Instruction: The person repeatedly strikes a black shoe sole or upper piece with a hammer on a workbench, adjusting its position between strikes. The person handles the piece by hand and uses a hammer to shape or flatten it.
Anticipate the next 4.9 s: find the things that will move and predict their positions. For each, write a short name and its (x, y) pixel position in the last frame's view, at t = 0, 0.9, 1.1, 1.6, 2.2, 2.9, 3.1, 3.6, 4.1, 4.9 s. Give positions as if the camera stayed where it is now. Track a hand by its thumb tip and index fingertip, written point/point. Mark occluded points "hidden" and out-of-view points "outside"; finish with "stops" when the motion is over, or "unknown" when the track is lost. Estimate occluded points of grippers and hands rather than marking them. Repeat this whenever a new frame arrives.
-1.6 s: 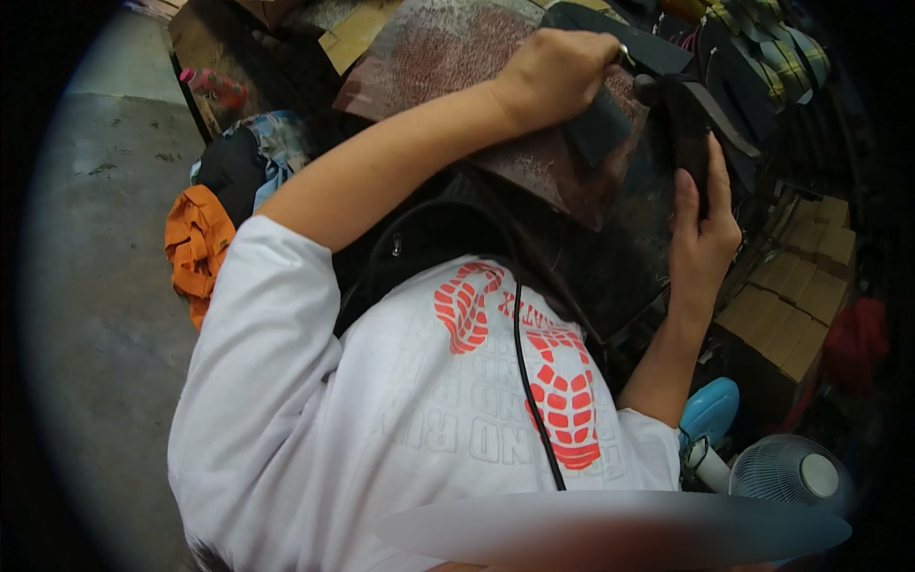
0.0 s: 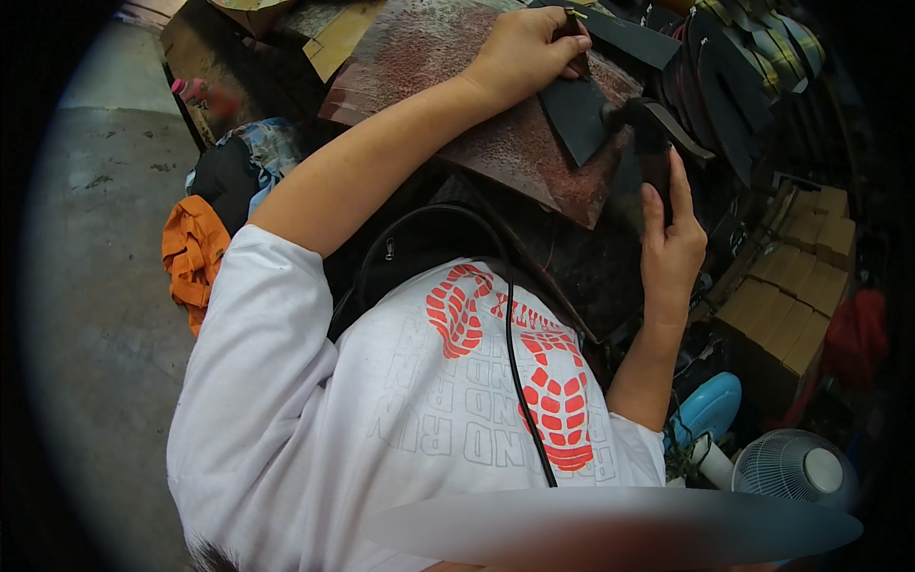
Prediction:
claw hammer with dark handle: (653, 160) (655, 173) (660, 174) (681, 163) (759, 188) (656, 169) (682, 176) (681, 169) (656, 170) (822, 361)
small metal punch tool: (578, 43) (584, 52) (586, 54) (616, 63) (596, 57) (595, 56) (601, 60) (619, 68) (598, 61) (640, 98)
black U-shaped shoe upper piece: (579, 64) (578, 72) (578, 71) (588, 63) (583, 69) (581, 72) (583, 74) (584, 70) (580, 73) (575, 39)
left hand: (582, 38)/(576, 45) (587, 46)/(580, 57) (590, 51)/(581, 58) (613, 72)/(615, 59) (599, 55)/(586, 60) (601, 51)/(594, 62) (606, 62)/(594, 61) (616, 73)/(609, 64) (602, 61)/(587, 66) (617, 105)/(626, 99)
right hand: (644, 191)/(669, 155) (643, 205)/(669, 170) (656, 209)/(680, 173) (665, 187)/(697, 149) (743, 232)/(765, 198) (644, 201)/(670, 167) (673, 221)/(697, 182) (664, 203)/(690, 173) (650, 213)/(672, 180) (802, 351)/(801, 275)

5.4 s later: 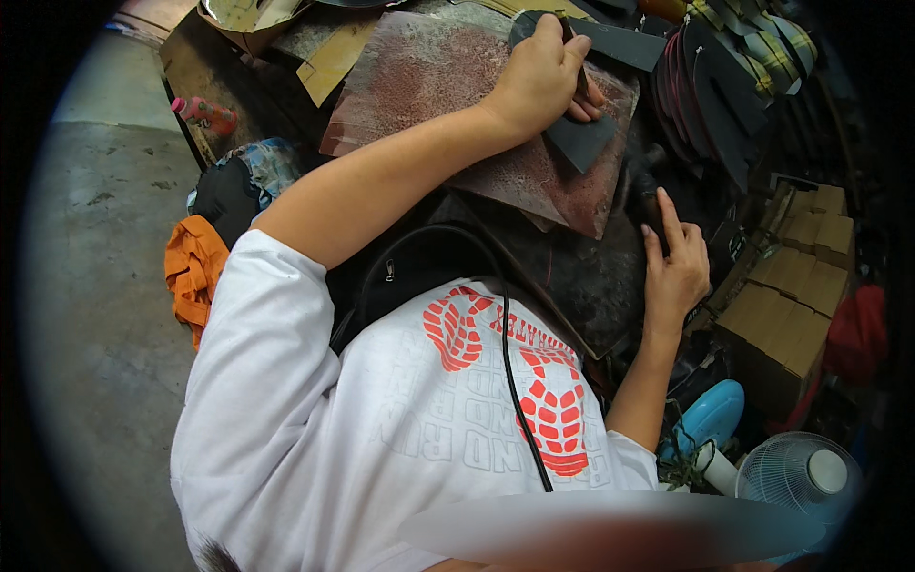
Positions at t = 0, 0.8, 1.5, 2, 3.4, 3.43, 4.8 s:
claw hammer with dark handle: (649, 200) (655, 211) (660, 222) hidden hidden hidden (679, 195)
small metal punch tool: (575, 57) outside (511, 12) outside outside outside (576, 85)
black U-shaped shoe upper piece: (579, 79) (606, 4) hidden hidden hidden hidden hidden
black U-shaped shoe upper piece: (726, 97) (726, 97) (726, 97) (726, 97) (635, 95) (641, 109) (631, 136)
worn reddish punching board: (482, 117) (501, 125) (507, 133) (509, 93) (507, 108) (504, 106) (499, 118)
left hand: (590, 47)/(583, 69) outside (519, 1)/(500, 11) outside outside outside (591, 107)/(582, 87)
right hand: (649, 233)/(660, 196) (597, 37)/outside (699, 132)/(727, 92) (578, 213)/(558, 150) (696, 116)/(679, 99) (697, 125)/(681, 107) (664, 227)/(680, 201)

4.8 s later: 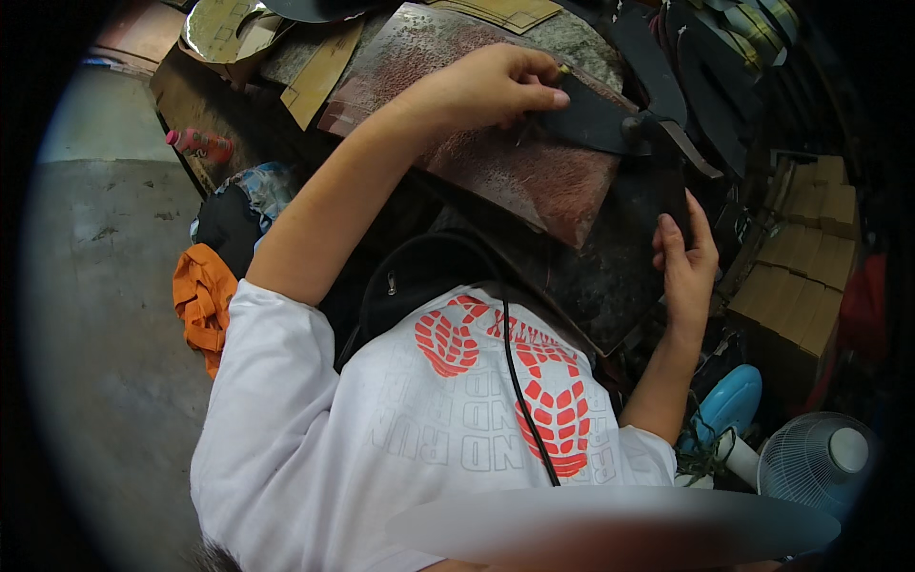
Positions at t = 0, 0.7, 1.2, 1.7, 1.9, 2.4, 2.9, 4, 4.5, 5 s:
claw hammer with dark handle: (671, 180) (656, 160) (654, 156) (646, 156) (646, 156) (647, 155) (676, 112) (674, 129) (676, 142) (773, 171)
small metal punch tool: (552, 80) (569, 57) (553, 40) (547, 38) (551, 37) (553, 37) (594, 49) (586, 37) (567, 42) (559, 38)
black U-shaped shoe upper piece: (615, 126) (600, 118) (589, 110) (584, 108) (585, 108) (586, 108) (610, 125) stops
left hand: (568, 101)/(559, 82) (555, 72)/(545, 64) (548, 57)/(537, 52) (555, 33)/(548, 40) (555, 36)/(551, 39) (556, 32)/(551, 35) (589, 58)/(588, 45) (584, 48)/(576, 38) (581, 48)/(568, 43) (570, 33)/(561, 39)
right hand: (659, 215)/(674, 187) (654, 197)/(673, 165) (654, 193)/(673, 158) (646, 192)/(666, 158) (644, 196)/(665, 162) (645, 196)/(665, 161) (679, 154)/(695, 116) (662, 167)/(687, 126) (672, 187)/(691, 154) (749, 198)/(785, 160)

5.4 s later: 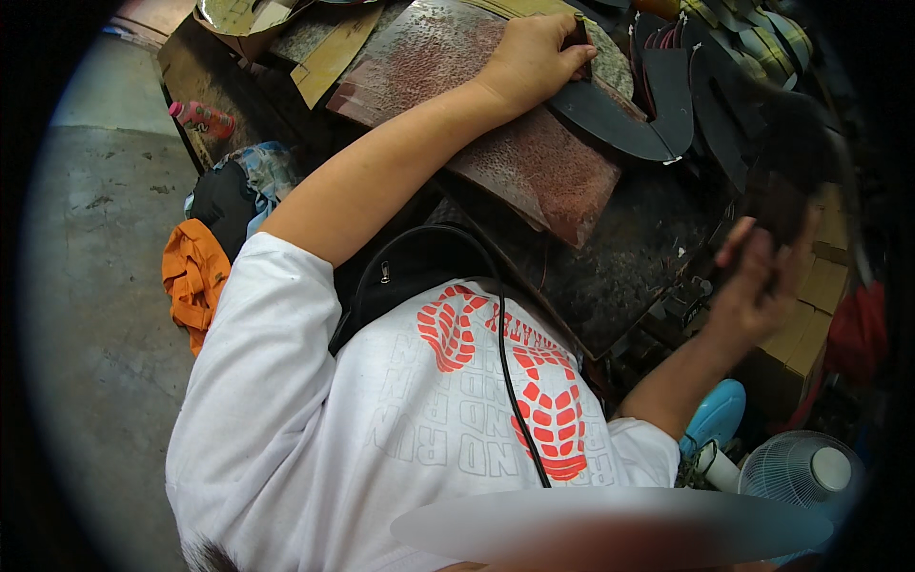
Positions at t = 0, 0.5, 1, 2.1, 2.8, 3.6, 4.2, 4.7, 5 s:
claw hammer with dark handle: (779, 193) (676, 157) (689, 160) (826, 320) (656, 173) (657, 170) (812, 286) (661, 174) (823, 352)
small metal punch tool: (583, 46) (595, 50) (585, 51) (605, 57) (581, 55) (582, 52) (637, 86) (601, 65) (634, 78)
left hand: (597, 51)/(586, 47) (596, 51)/(589, 47) (594, 56)/(587, 46) (606, 68)/(599, 55) (583, 50)/(575, 56) (596, 48)/(587, 52) (627, 90)/(621, 79) (607, 67)/(598, 63) (625, 82)/(621, 68)
right hand: (762, 235)/(787, 207) (664, 192)/(696, 155) (679, 199)/(704, 159) (837, 333)/(849, 258) (649, 211)/(676, 174) (648, 210)/(677, 166) (793, 261)/(801, 205) (651, 207)/(683, 169) (836, 366)/(819, 292)

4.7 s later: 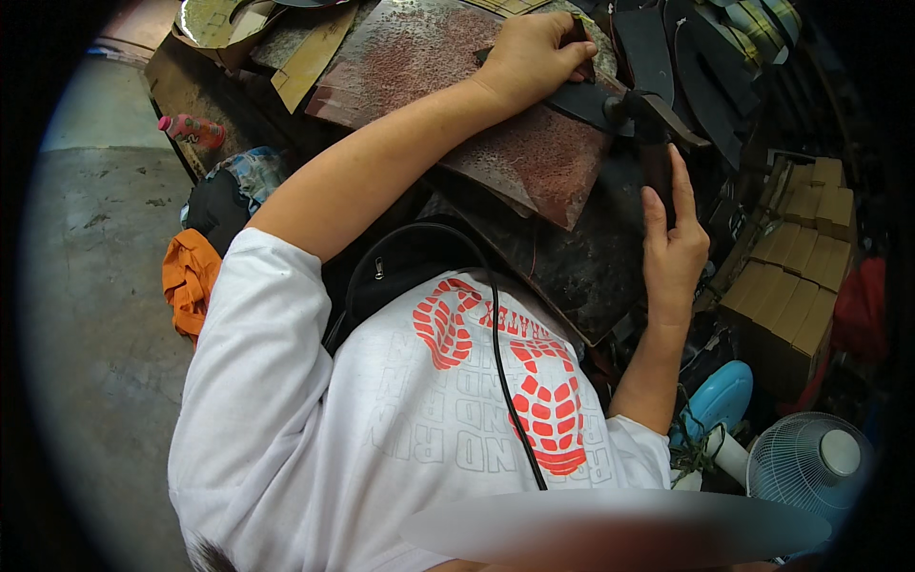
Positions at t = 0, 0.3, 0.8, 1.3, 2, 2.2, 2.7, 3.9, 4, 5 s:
claw hammer with dark handle: (653, 154) (828, 335) (655, 161) (835, 366) (653, 172) (652, 169) (647, 152) (808, 232) (837, 308) (822, 283)
small metal punch tool: (585, 47) (620, 58) (586, 46) (622, 60) (519, 42) (526, 43) outside (592, 42) (606, 52) (583, 46)
black U-shaped shoe upper piece: (603, 107) (622, 109) (603, 105) (625, 109) (595, 103) (594, 100) (579, 96) (600, 104) stops
left hand: (591, 48)/(582, 45) (610, 62)/(605, 49) (590, 43)/(587, 50) (618, 69)/(615, 57) (530, 50)/(528, 48) (552, 50)/(548, 46) outside (588, 56)/(591, 40) (595, 63)/(600, 47) (591, 57)/(587, 43)
right hand: (645, 190)/(675, 149) (842, 351)/(823, 272) (650, 197)/(680, 154) (842, 355)/(841, 284) (642, 204)/(667, 171) (644, 205)/(668, 171) (644, 190)/(672, 148) (785, 241)/(776, 189) (842, 284)/(822, 203) (821, 258)/(830, 189)

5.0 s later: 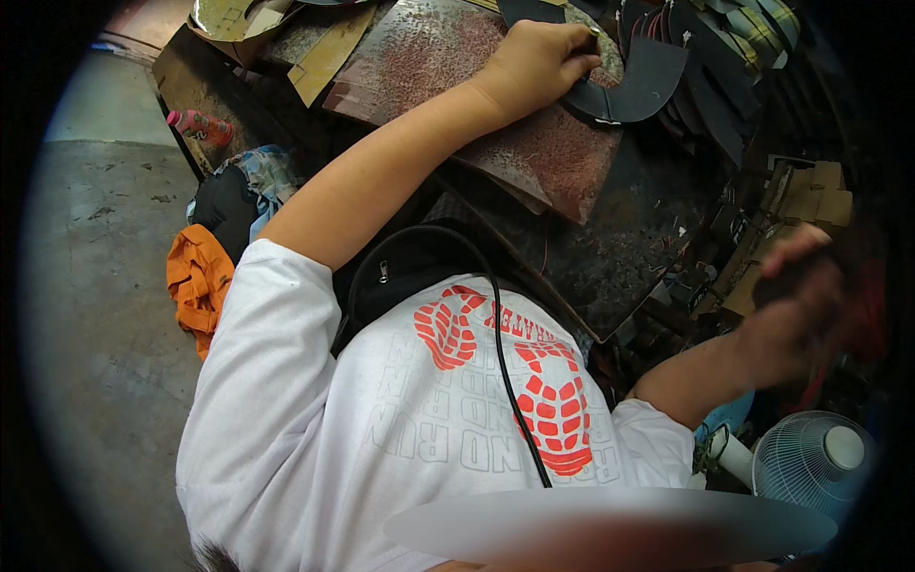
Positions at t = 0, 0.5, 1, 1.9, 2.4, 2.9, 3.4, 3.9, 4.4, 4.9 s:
claw hammer with dark handle: (822, 272) (651, 150) (823, 291) (731, 165) (796, 219) (837, 342) (652, 157) (698, 159) (728, 153) (672, 149)
small metal punch tool: (589, 50) (570, 46) (589, 54) (592, 54) (580, 51) (614, 58) (584, 52) (597, 55) (626, 68) (609, 50)
left hand: (597, 60)/(593, 47) (583, 43)/(578, 43) (600, 56)/(592, 46) (602, 61)/(598, 50) (584, 46)/(579, 50) (616, 71)/(610, 58) (590, 49)/(585, 50) (607, 63)/(603, 51) (619, 80)/(619, 70) (615, 64)/(599, 59)
right hand: (821, 246)/(827, 182) (647, 184)/(675, 142) (828, 273)/(829, 199) (719, 206)/(745, 169) (771, 242)/(818, 210) (842, 334)/(845, 257) (644, 193)/(674, 149) (703, 204)/(734, 169) (725, 185)/(754, 147) (664, 183)/(695, 143)

